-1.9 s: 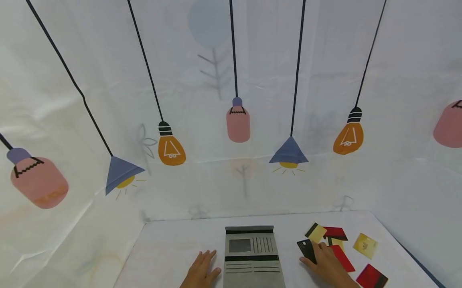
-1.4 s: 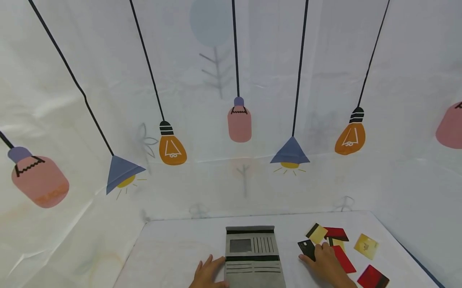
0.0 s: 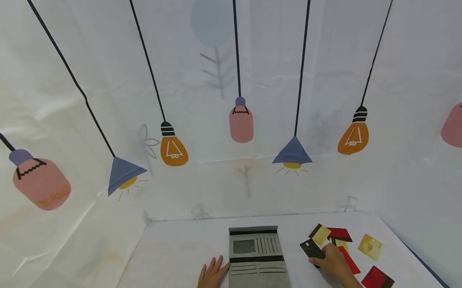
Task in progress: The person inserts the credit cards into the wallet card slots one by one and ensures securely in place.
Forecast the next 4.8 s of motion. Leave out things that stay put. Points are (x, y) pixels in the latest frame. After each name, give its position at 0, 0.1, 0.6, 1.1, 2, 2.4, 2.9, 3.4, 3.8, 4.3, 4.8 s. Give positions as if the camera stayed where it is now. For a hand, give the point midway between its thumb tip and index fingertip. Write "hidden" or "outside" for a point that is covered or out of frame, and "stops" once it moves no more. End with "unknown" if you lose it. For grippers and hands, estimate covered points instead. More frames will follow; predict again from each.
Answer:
black credit card: (313, 251) (313, 251) (315, 251) (310, 247) (265, 249) (256, 250) (249, 249) (247, 251) (247, 252) (245, 253) (245, 257)
right hand: (319, 262) (319, 261) (323, 254) (321, 251) (275, 252) (265, 254) (258, 253) (255, 256) (254, 255) (252, 255) (250, 256)

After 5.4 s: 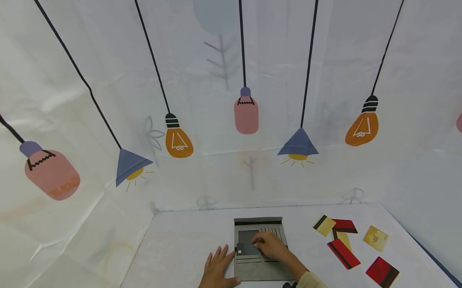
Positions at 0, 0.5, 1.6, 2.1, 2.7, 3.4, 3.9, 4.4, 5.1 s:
right hand: (254, 249) (254, 253) (254, 258) (254, 258) (255, 258) (254, 259) (259, 258) (276, 253) (311, 249)

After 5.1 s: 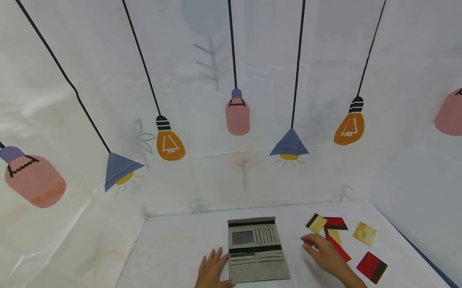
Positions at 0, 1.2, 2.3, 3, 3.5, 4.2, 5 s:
red card with black stripe: (337, 250) (337, 250) (334, 251) (333, 249) (331, 249) (314, 243) (306, 243)
right hand: (304, 247) (340, 256) (342, 263) (341, 259) (343, 253) (325, 246) (316, 246)

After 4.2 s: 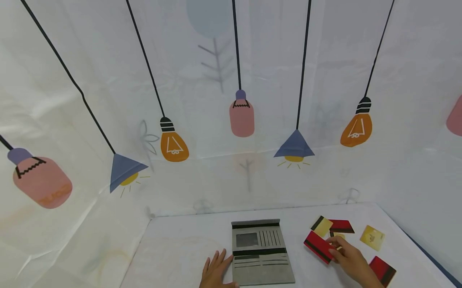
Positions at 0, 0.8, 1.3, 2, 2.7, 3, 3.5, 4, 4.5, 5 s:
red card with black stripe: (320, 247) (311, 247) (307, 249) (291, 243) (264, 241) (255, 243) (248, 244) (249, 247) stops
left hand: (237, 274) (238, 273) (238, 256) stops
right hand: (331, 250) (321, 249) (316, 252) (300, 244) (270, 241) (261, 242) (255, 243) (254, 246) stops

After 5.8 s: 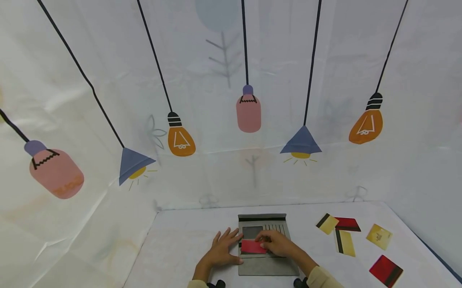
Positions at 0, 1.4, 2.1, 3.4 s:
right hand: (258, 247) (258, 254) (259, 255) (316, 251)

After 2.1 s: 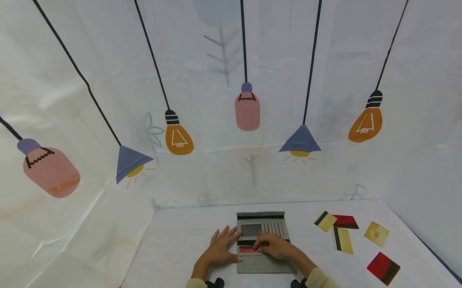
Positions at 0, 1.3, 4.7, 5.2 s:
right hand: (257, 253) (315, 249) unknown

